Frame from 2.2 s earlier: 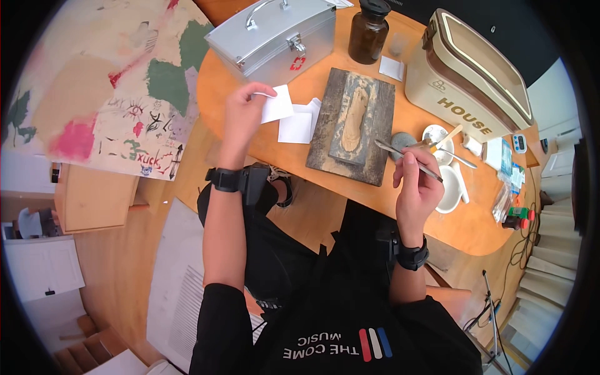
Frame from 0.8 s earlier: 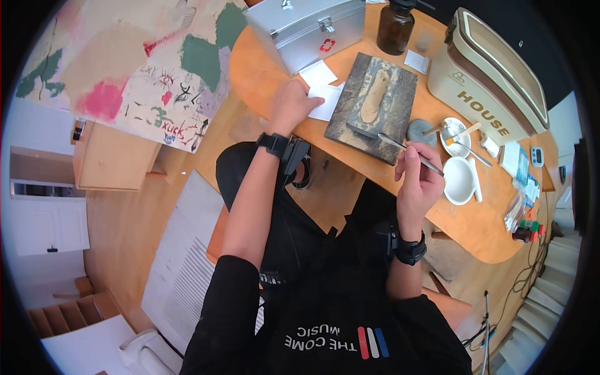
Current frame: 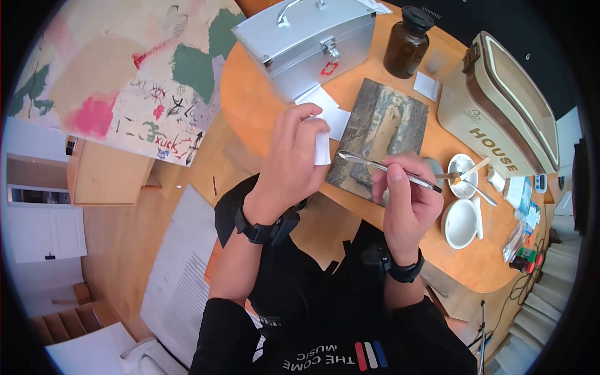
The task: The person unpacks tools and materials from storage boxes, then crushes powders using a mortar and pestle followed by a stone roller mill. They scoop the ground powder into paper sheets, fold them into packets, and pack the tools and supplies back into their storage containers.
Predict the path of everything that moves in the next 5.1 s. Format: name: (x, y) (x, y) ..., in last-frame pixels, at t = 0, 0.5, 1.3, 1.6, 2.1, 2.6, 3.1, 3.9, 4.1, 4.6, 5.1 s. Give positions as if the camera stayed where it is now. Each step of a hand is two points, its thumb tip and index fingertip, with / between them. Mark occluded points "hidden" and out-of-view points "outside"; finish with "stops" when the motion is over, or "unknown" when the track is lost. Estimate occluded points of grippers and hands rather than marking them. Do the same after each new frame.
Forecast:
metal lab spatula: (390, 170) (366, 168) (405, 196) (422, 208) (385, 179) (349, 153) (340, 148) (357, 159) (357, 155) (378, 155) (394, 156)
white paper packet: (320, 146) (334, 161) (337, 159) (334, 155) (339, 144) (316, 157) (319, 171) (325, 158) (323, 159) (328, 162) (336, 173)
left hand: (316, 150)/(321, 129) (339, 162)/(342, 112) (354, 177)/(333, 134) (350, 169)/(327, 129) (336, 157)/(330, 135) (322, 159)/(314, 123) (316, 178)/(319, 116) (322, 164)/(316, 129) (326, 167)/(316, 133) (326, 173)/(327, 142) (328, 181)/(332, 150)
right hand: (390, 168)/(382, 160) (356, 164)/(351, 159) (411, 129)/(411, 125) (393, 181)/(395, 176) (336, 165)/(336, 156) (342, 154)/(338, 148) (333, 153)/(330, 152) (345, 155)/(344, 149) (346, 154)/(346, 149) (411, 131)/(414, 129) (397, 140)/(397, 136)

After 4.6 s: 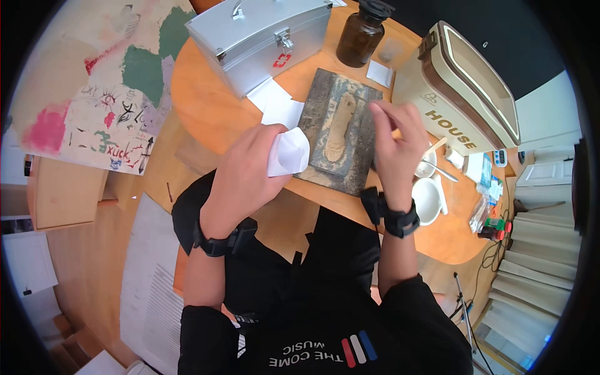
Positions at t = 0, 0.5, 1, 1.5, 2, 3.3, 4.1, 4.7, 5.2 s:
metal lab spatula: (340, 140) (355, 140) (367, 140) (375, 140) (365, 178) (357, 177) (347, 188) (357, 165) (371, 145)
white paper packet: (287, 153) (295, 163) (298, 169) (304, 164) (282, 152) (295, 164) (297, 157) (295, 157) (304, 163)
left hand: (285, 164)/(284, 132) (288, 172)/(290, 141) (295, 182)/(292, 146) (313, 192)/(295, 145) (300, 178)/(278, 133) (306, 191)/(288, 147) (311, 181)/(289, 140) (309, 181)/(289, 141) (314, 188)/(295, 147)
right hand: (370, 115)/(373, 113) (356, 125)/(356, 121) (355, 138)/(357, 138) (374, 134)/(367, 135) (364, 178)/(363, 174) (353, 164)/(348, 165) (340, 183)/(343, 172) (348, 162)/(348, 152) (376, 139)/(364, 140)

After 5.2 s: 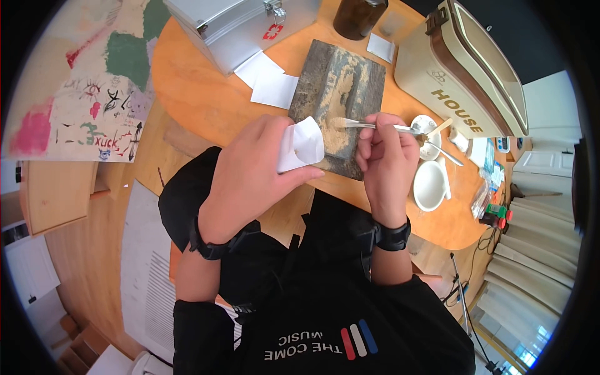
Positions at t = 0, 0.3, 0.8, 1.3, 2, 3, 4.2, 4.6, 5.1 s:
metal lab spatula: (377, 126) (391, 159) (365, 141) (369, 134) (362, 126) (375, 138) (353, 157) (376, 157) (369, 160)
white paper packet: (300, 145) (298, 143) (298, 143) (301, 141) (296, 140) (299, 139) (289, 127) (263, 124) (272, 132)
left hand: (312, 174)/(290, 128) (311, 172)/(289, 125) (310, 171)/(288, 125) (314, 169)/(292, 123) (310, 166)/(285, 119) (313, 166)/(289, 119) (319, 159)/(281, 108) (292, 145)/(262, 108) (298, 159)/(266, 115)
right hand: (383, 118)/(369, 120) (375, 145)/(375, 140) (354, 133)/(356, 130) (366, 140)/(366, 135) (357, 128)/(354, 120) (382, 131)/(368, 133) (353, 149)/(347, 146) (372, 155)/(373, 150) (359, 153)/(359, 149)

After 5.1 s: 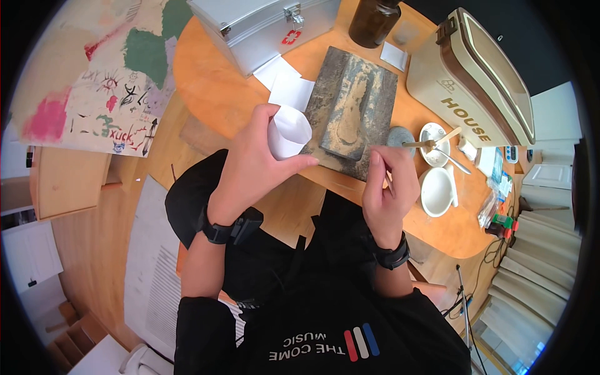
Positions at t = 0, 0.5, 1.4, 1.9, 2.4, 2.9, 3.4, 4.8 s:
metal lab spatula: (379, 161) (372, 156) (401, 170) (416, 179) (355, 197) (344, 212) (335, 220) (376, 223)
white paper packet: (288, 132) (313, 135) (245, 115) stops
white paper packet: (292, 93) (292, 93) (292, 93) (288, 91) (314, 200) (323, 226) (321, 235) (320, 240)
left hand: (311, 159)/(283, 116) (336, 165)/(303, 109) (245, 110)/(241, 102) (276, 88)/(268, 76) (291, 199)/(265, 154) (312, 238)/(312, 195) (300, 233)/(309, 208) (334, 246)/(326, 228)
right hand: (369, 154)/(369, 151) (375, 148)/(370, 146) (403, 172)/(399, 168) (412, 182)/(405, 176) (336, 208)/(342, 194) (336, 219)/(329, 205) (328, 235)/(324, 210) (373, 236)/(368, 225)

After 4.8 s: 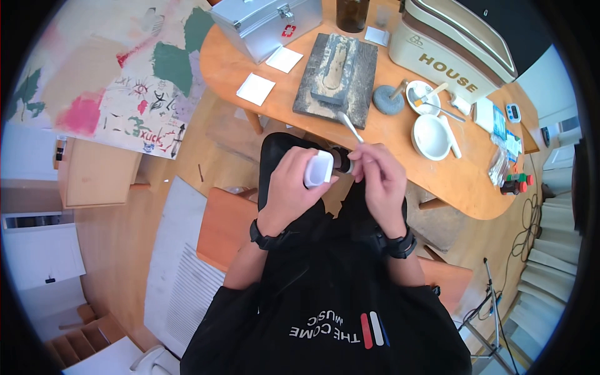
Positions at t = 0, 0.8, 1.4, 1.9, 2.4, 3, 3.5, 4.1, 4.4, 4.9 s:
metal lab spatula: (362, 142) (349, 84) (353, 59) (348, 61) (358, 76) (344, 97) (356, 90) (347, 87) (350, 88) (353, 90)
white paper packet: (318, 170) (314, 120) (316, 118) (317, 117) (318, 115) (318, 113) (319, 112) (324, 111) stops
left hand: (333, 180)/(321, 155) (326, 128)/(304, 98) (329, 127)/(305, 97) (328, 125)/(308, 98) (332, 124)/(308, 96) (332, 122)/(306, 94) (335, 121)/(305, 92) stops
right hand: (362, 156)/(355, 144) (357, 91)/(351, 86) (353, 75)/(346, 58) (343, 64)/(342, 60) (371, 70)/(359, 72) (339, 93)/(335, 86) (369, 87)/(357, 87) (337, 97)/(332, 85) (341, 106)/(329, 91) (363, 86)/(352, 86)

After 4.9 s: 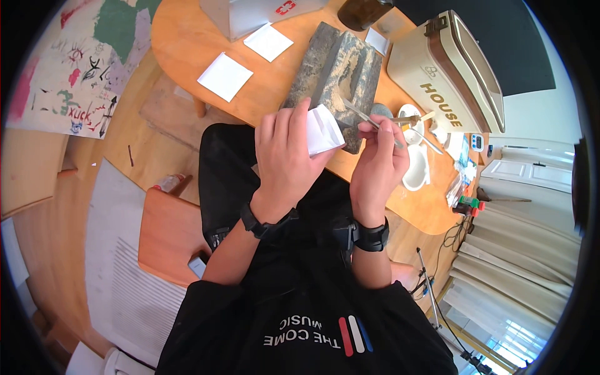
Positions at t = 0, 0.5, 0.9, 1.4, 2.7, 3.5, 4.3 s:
metal lab spatula: (371, 122) (365, 129) (371, 129) (372, 124) (380, 179) hidden (334, 144)
white paper packet: (323, 130) (319, 133) (321, 147) (319, 170) (335, 181) (311, 140) (314, 142)
left hand: (333, 146)/(309, 100) (332, 149)/(302, 104) (335, 158)/(310, 114) (315, 170)/(321, 148) (339, 195)/(331, 167) (324, 155)/(298, 131) (313, 152)/(294, 131)
right hand: (386, 122)/(370, 115) (365, 128)/(359, 122) (369, 129)/(364, 122) (373, 130)/(370, 122) (383, 199)/(375, 179) (372, 136)/(364, 125) (321, 173)/(332, 154)

